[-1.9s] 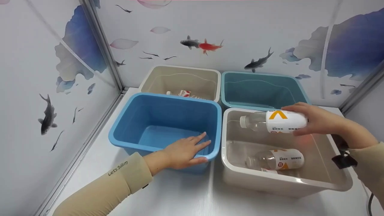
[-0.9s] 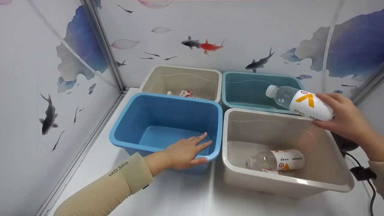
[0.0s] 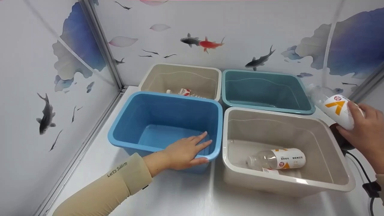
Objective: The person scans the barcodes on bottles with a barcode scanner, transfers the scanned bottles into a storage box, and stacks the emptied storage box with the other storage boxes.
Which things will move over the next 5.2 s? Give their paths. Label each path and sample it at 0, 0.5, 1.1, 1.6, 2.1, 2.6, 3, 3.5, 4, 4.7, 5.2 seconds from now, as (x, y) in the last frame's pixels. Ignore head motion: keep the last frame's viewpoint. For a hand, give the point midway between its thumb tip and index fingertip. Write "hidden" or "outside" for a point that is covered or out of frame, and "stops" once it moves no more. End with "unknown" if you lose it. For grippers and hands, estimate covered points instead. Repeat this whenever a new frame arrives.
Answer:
clear bottle with white and orange label: (333, 106) (338, 116) (328, 120) (324, 120) (323, 120) (328, 123) (325, 121) (330, 124) (330, 124) (331, 125) (333, 120)
right hand: (346, 114) (349, 123) (336, 128) (328, 127) (332, 132) (335, 135) (331, 132) (340, 139) (336, 140) (342, 135) (345, 131)

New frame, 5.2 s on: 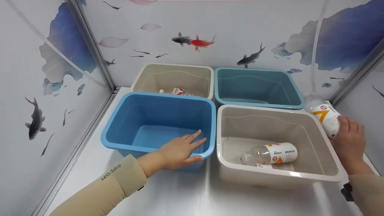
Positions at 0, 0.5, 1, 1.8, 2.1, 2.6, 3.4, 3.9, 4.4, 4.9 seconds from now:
clear bottle with white and orange label: (322, 113) (317, 114) (316, 113) (317, 115) (317, 115) (321, 108) (344, 95) (338, 92) (321, 88) (300, 84)
right hand: (333, 124) (327, 125) (323, 124) (323, 127) (323, 127) (333, 120) (356, 105) (354, 100) (336, 92) (317, 85)

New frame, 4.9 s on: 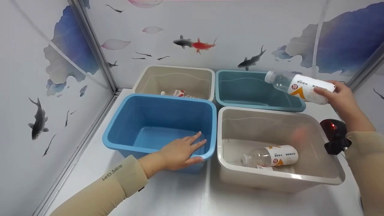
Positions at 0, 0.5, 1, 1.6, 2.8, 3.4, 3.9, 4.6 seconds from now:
clear bottle with white and orange label: (301, 86) (284, 84) (262, 86) (249, 97) hidden hidden hidden hidden
right hand: (317, 87) (300, 81) (277, 81) (262, 90) (265, 92) (266, 125) (264, 162) (267, 172)

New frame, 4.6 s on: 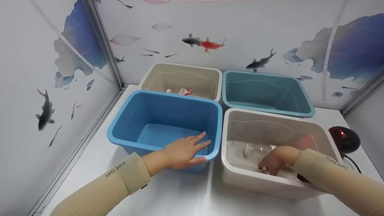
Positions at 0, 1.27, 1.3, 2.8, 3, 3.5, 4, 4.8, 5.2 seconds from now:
ribbed clear bottle with red and white label: (268, 172) (260, 168) (260, 168) (269, 137) (270, 135) (271, 132) (278, 122) (309, 101) (326, 101)
right hand: (271, 177) (263, 172) (263, 172) (271, 137) (273, 135) (275, 129) (284, 124) (317, 109) (339, 110)

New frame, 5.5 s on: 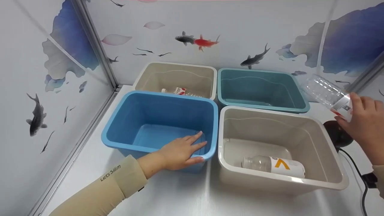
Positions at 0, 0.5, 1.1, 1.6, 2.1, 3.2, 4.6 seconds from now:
ribbed clear bottle with red and white label: (333, 98) (334, 111) (334, 119) (325, 123) (322, 120) (320, 120) (347, 108)
right hand: (347, 107) (347, 120) (347, 125) (329, 125) (329, 128) (324, 127) (363, 114)

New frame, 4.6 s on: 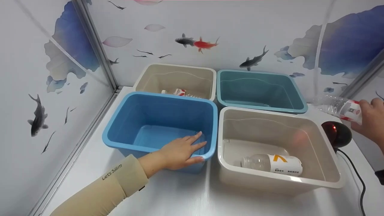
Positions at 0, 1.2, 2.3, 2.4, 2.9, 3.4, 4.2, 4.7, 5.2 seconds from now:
ribbed clear bottle with red and white label: (344, 109) (318, 82) (248, 77) (244, 76) (227, 77) (209, 82) (201, 90) (198, 91) (199, 94)
right hand: (359, 114) (334, 89) (261, 79) (258, 80) (239, 80) (222, 85) (216, 90) (210, 90) (209, 92)

